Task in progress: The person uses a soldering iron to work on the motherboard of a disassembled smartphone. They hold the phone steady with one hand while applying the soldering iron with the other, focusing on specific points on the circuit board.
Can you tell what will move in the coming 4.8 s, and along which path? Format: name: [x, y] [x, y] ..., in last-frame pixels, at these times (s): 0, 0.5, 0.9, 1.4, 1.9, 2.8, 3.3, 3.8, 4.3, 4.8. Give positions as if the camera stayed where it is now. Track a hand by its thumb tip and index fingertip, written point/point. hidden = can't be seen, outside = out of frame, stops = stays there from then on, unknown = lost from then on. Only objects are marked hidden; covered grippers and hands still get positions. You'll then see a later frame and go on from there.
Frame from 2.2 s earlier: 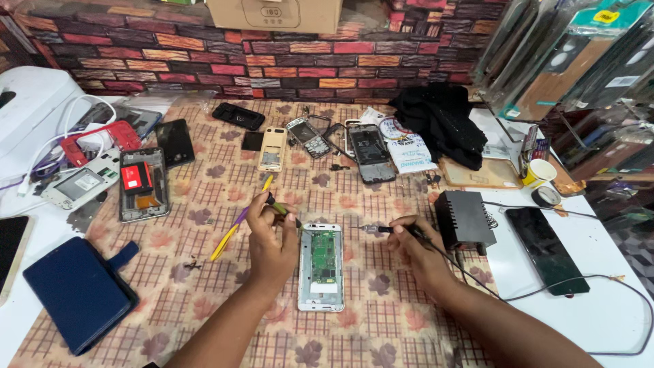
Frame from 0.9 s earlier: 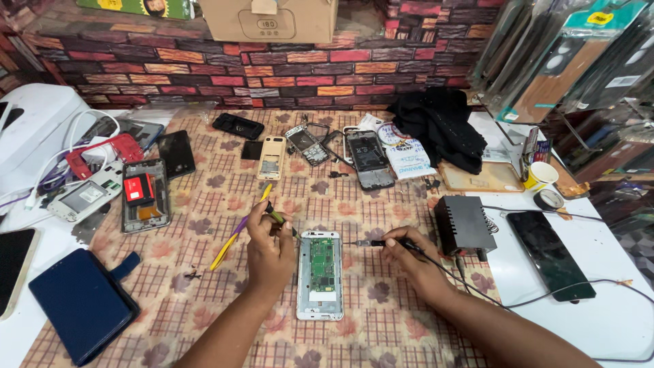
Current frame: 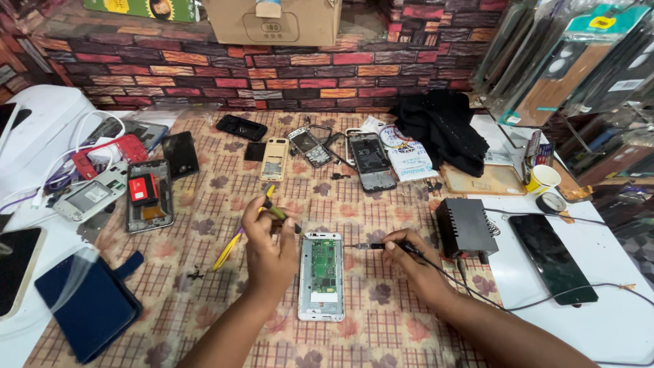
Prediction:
black corded soldering iron: [388, 246] [387, 244] [390, 247] [406, 220] [379, 218] [369, 231] [369, 232] [366, 234] stops
small olive-green screwdriver: [279, 214] [294, 222] [281, 226] [283, 228] [295, 231] [307, 234] [301, 252] stops
left hand: [289, 223]/[262, 198] [303, 235]/[283, 203] [291, 238]/[270, 208] [295, 241]/[274, 209] [302, 246]/[287, 214] [314, 252]/[299, 218] [310, 264]/[290, 235] [312, 265]/[296, 242] stops
right hand: [390, 247]/[385, 244] [391, 247]/[386, 244] [394, 249]/[390, 245] [413, 219]/[407, 218] [384, 220]/[382, 218] [373, 233]/[371, 231] [374, 230]/[372, 230] [370, 236]/[368, 234] stops

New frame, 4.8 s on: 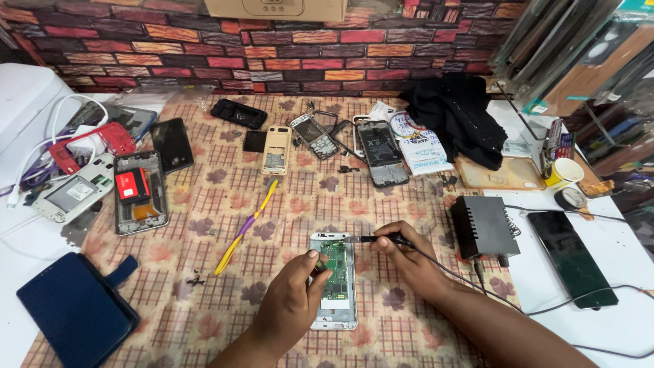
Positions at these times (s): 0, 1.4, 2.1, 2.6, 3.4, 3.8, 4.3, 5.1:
black corded soldering iron: [376, 239] [360, 240] [373, 230] [371, 234] [368, 241] [365, 250] stops
right hand: [383, 241]/[380, 238] [359, 251]/[360, 238] [378, 227]/[377, 230] [371, 235]/[373, 232] [368, 245]/[370, 241] [362, 257]/[365, 255] stops

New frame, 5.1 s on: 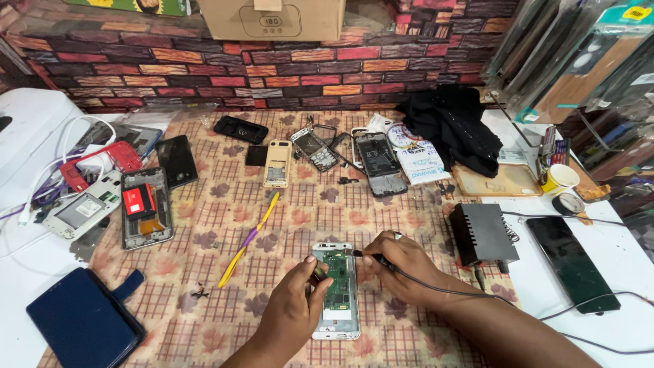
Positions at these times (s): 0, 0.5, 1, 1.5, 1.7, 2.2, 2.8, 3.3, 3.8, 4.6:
black corded soldering iron: [368, 255] [370, 262] [366, 265] [372, 256] [373, 252] [380, 247] [378, 243] [369, 245] stops
small olive-green screwdriver: [319, 273] [318, 272] [317, 270] [301, 259] [305, 261] [304, 257] [302, 259] [311, 265] stops
left hand: [328, 286]/[310, 261] [329, 285]/[311, 262] [326, 281]/[309, 261] [311, 272]/[290, 248] [315, 273]/[294, 249] [314, 267]/[292, 245] [312, 271]/[288, 251] [322, 277]/[300, 254] stops
right hand: [365, 262]/[369, 260] [370, 263]/[376, 262] [364, 269]/[370, 266] [372, 255]/[377, 253] [374, 248]/[378, 247] [383, 239]/[381, 243] [379, 242]/[382, 241] [368, 249]/[371, 243] [366, 255]/[369, 252] [367, 254]/[369, 250]

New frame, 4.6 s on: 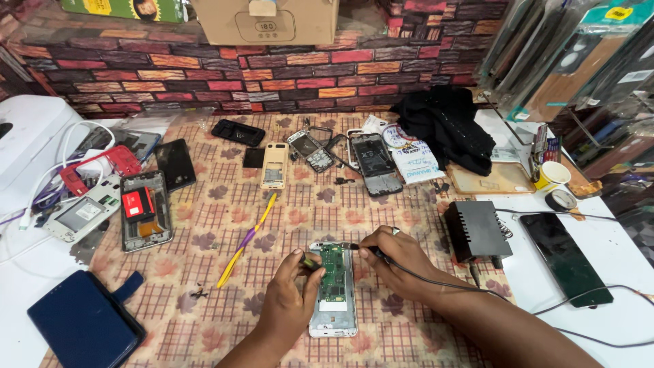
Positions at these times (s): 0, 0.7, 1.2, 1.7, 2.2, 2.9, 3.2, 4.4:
left hand: [320, 276]/[301, 251] [320, 276]/[311, 265] stops

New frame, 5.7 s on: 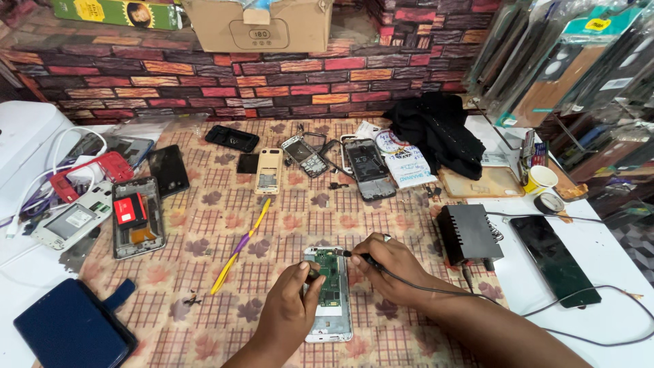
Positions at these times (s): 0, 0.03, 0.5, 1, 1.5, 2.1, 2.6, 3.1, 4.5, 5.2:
black corded soldering iron: [356, 255] [356, 255] [356, 252] [356, 254] [357, 252] [358, 254] [372, 237] [371, 240] [369, 245] [361, 248]
right hand: [354, 260]/[358, 257] [354, 260]/[358, 256] [355, 258]/[358, 254] [354, 259]/[357, 256] [356, 257]/[359, 253] [358, 258]/[359, 255] [372, 239]/[376, 240] [372, 242]/[375, 239] [372, 249]/[372, 243] [362, 250]/[363, 248]

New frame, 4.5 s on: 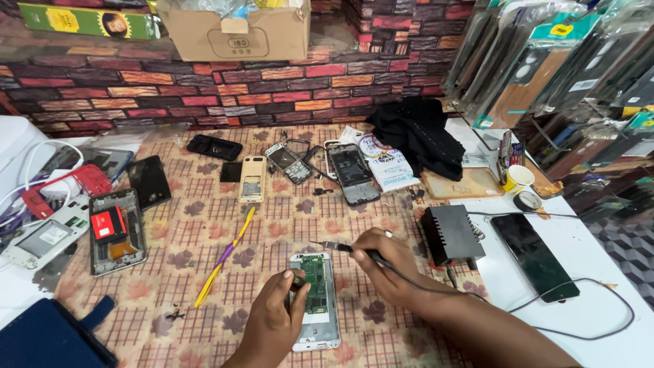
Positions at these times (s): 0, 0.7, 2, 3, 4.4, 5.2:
right hand: [356, 253]/[356, 248] [347, 255]/[349, 253] [343, 260]/[346, 257] [343, 261]/[346, 258] [341, 262]/[344, 258] [344, 255]/[348, 252]

